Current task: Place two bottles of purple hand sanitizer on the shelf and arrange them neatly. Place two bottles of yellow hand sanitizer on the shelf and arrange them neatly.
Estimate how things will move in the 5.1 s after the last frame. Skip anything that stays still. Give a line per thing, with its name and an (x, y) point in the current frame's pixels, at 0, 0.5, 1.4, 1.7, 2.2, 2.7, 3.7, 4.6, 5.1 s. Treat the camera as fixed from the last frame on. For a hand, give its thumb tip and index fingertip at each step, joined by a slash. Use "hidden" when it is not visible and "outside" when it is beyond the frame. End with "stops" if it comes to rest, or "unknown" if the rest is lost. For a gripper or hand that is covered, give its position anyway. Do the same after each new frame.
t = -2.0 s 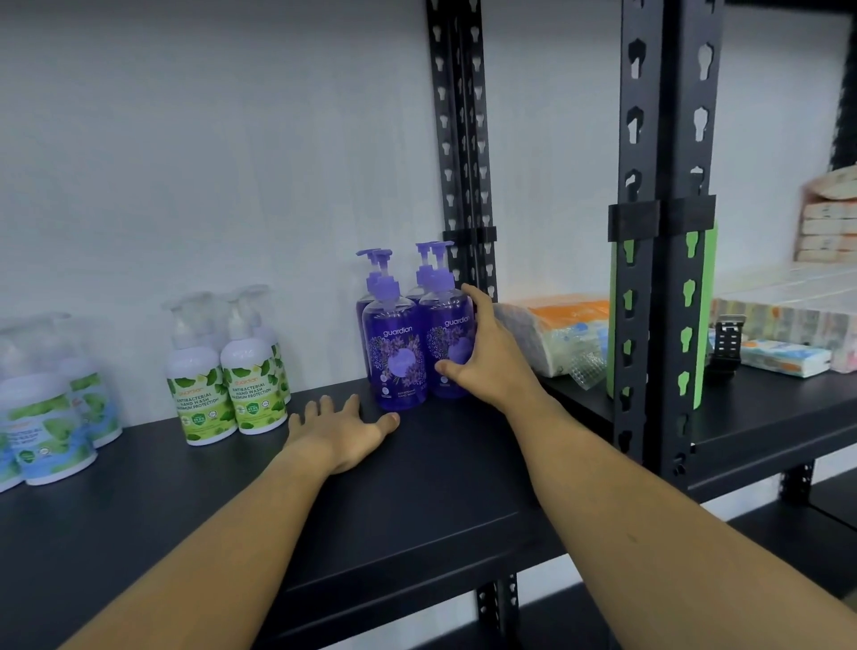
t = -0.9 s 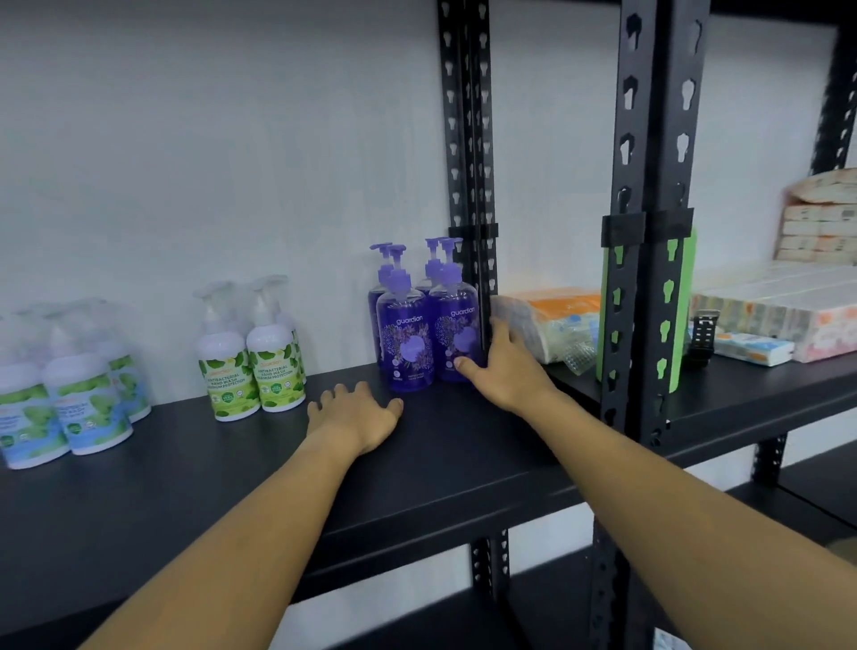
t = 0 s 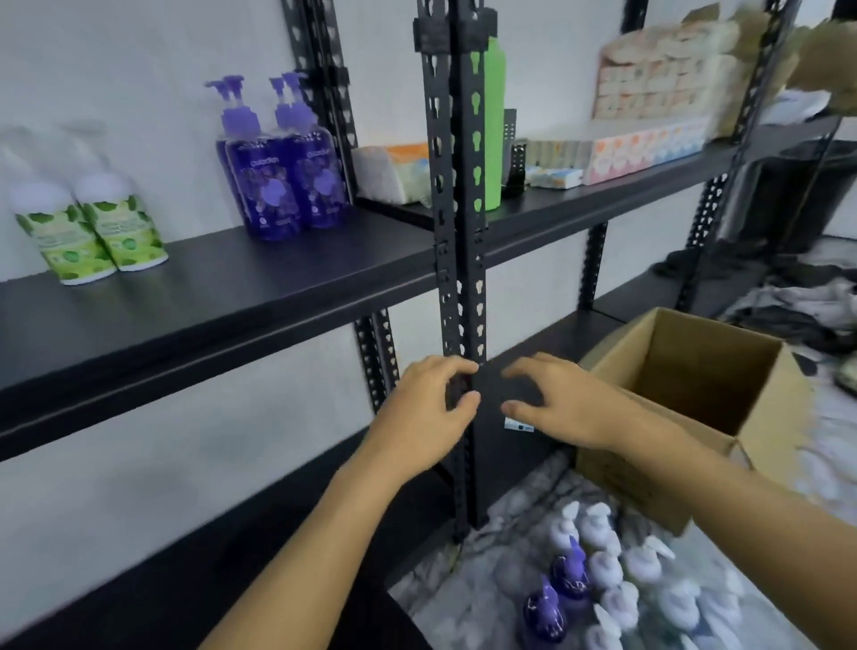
white pump bottle with yellow label: (564, 532) (564, 532) (564, 532) (564, 532) (568, 532) (555, 522) (510, 451) (317, 267) outside
white pump bottle with yellow label: (596, 528) (596, 528) (596, 528) (596, 528) (597, 530) (597, 529) (553, 441) (408, 231) (74, 173)
left hand: (476, 386)/(481, 361) (527, 480)/(521, 460) (548, 539)/(542, 518) (555, 541)/(548, 516) (570, 543)/(569, 516) (564, 535)/(557, 510) (523, 468)/(511, 445) (316, 226)/(273, 185) outside
right hand: (496, 402)/(498, 368) (601, 507)/(609, 488) (603, 539)/(588, 516) (601, 538)/(588, 517) (602, 540)/(587, 517) (604, 543)/(588, 520) (549, 437)/(567, 440) (392, 161)/(408, 155) outside/(28, 60)

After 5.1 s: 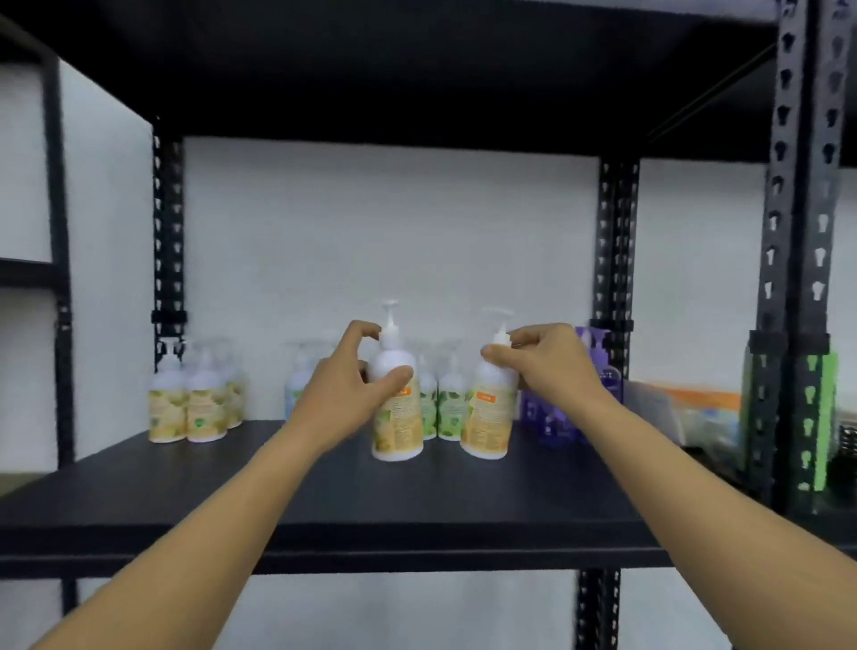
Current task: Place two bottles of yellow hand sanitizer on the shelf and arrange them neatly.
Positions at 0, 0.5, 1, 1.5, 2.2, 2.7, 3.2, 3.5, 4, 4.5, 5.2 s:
white pump bottle with yellow label: (395, 401) (171, 390) (101, 401) (86, 407) (102, 409) (129, 412) (129, 415) (123, 416) (126, 415) stops
white pump bottle with yellow label: (491, 402) (282, 399) (205, 406) (182, 411) stops
left hand: (405, 369)/(385, 338) (189, 364)/(164, 328) (123, 377)/(97, 345) (107, 380)/(85, 349) (118, 380)/(102, 355) (139, 383)/(124, 361) (133, 419)/(116, 385) (140, 427)/(103, 381) (132, 432)/(113, 383) stops
right hand: (479, 347)/(501, 347) (270, 353)/(279, 351) (185, 366)/(201, 362) (162, 370)/(182, 364) (177, 447)/(214, 439) (154, 473)/(212, 443) stops

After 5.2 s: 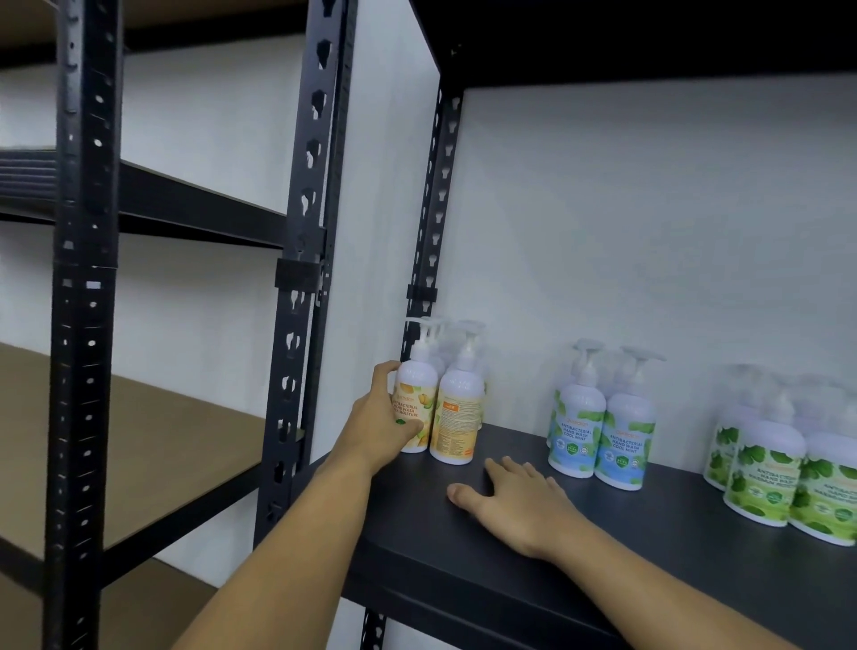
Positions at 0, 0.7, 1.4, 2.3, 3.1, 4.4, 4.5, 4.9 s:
left hand: (418, 425)/(404, 364) (409, 468)/(373, 440) (405, 468)/(371, 435) (406, 468)/(372, 439) (404, 467)/(373, 440) (404, 467)/(372, 447) stops
right hand: (448, 484)/(486, 455) (460, 427)/(492, 407) (442, 409)/(468, 376) (461, 417)/(480, 368) (452, 418)/(478, 363) stops

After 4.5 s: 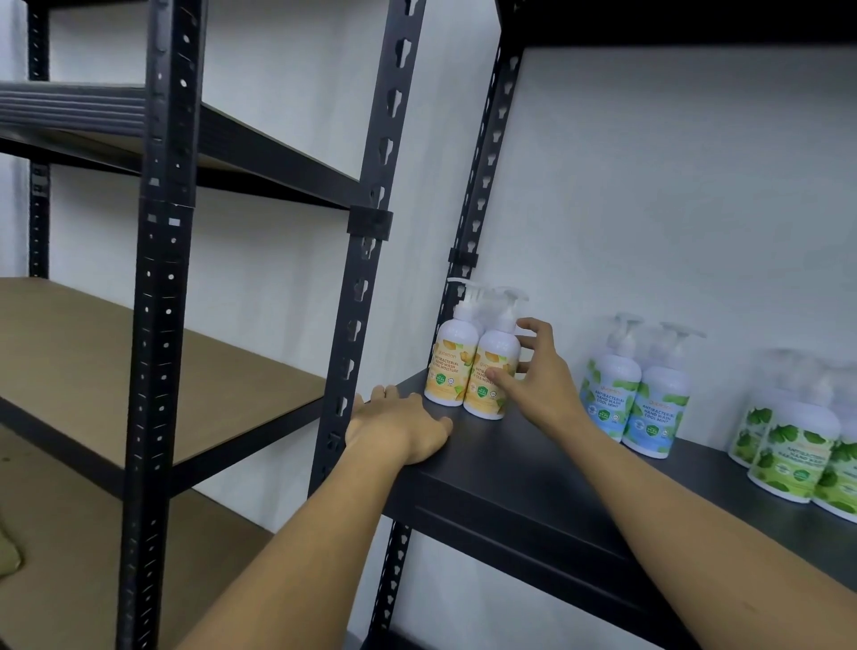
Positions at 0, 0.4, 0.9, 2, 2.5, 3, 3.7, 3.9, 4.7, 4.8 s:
left hand: (447, 414)/(413, 397) (445, 414)/(414, 401) (440, 411)/(418, 418) outside unknown
right hand: (488, 373)/(516, 324) (489, 373)/(516, 323) (527, 374)/(536, 346) outside unknown

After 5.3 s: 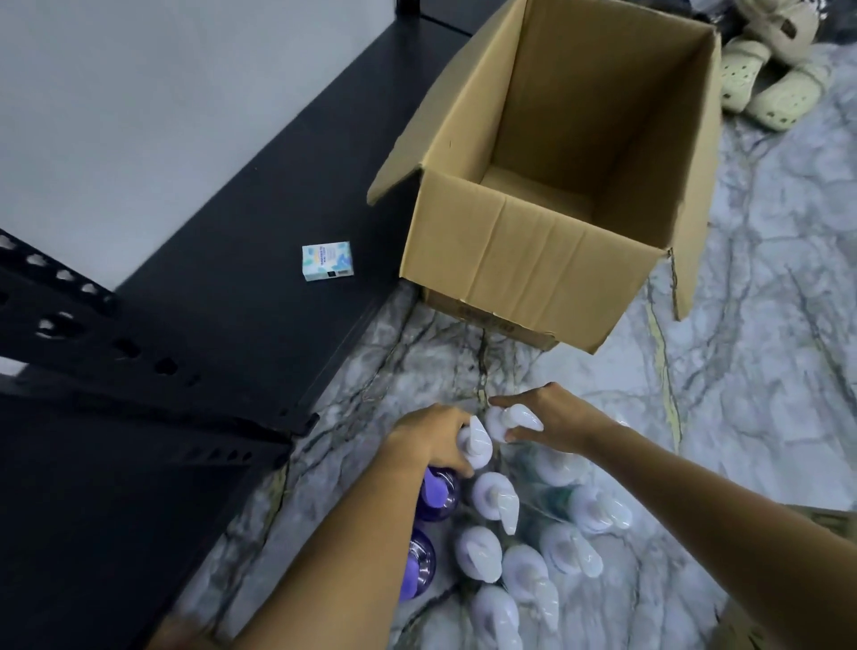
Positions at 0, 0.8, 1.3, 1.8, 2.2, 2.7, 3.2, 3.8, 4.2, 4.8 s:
white pump bottle with yellow label: (473, 446) (409, 415) (314, 411) hidden hidden hidden hidden hidden hidden hidden
white pump bottle with yellow label: (502, 423) (499, 427) (476, 400) hidden hidden hidden hidden hidden hidden hidden
left hand: (475, 477)/(476, 435) (427, 444)/(398, 400) (329, 443)/(291, 383) unknown
right hand: (503, 431)/(489, 394) (496, 445)/(496, 414) (469, 405)/(496, 366) unknown

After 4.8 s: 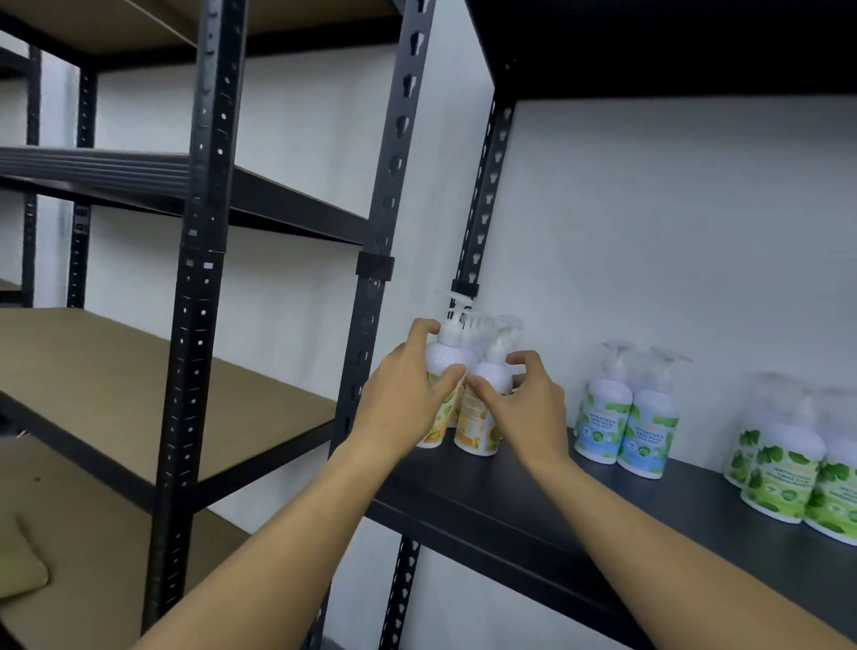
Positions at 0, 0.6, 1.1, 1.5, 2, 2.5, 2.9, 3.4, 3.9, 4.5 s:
left hand: (462, 364)/(442, 326) (450, 354)/(432, 324) (453, 360)/(438, 339) (445, 411)/(435, 354) (448, 409)/(435, 354) (447, 409)/(435, 354) (447, 411)/(435, 356) (441, 423)/(407, 372) (455, 465)/(414, 441) (451, 464)/(414, 444)
right hand: (469, 377)/(507, 359) (471, 454)/(501, 473) (463, 461)/(504, 442) (462, 462)/(505, 445) (462, 460)/(503, 444) (462, 460)/(501, 447) (462, 460)/(501, 447) (482, 442)/(512, 417) (475, 407)/(506, 364) (475, 428)/(513, 372)

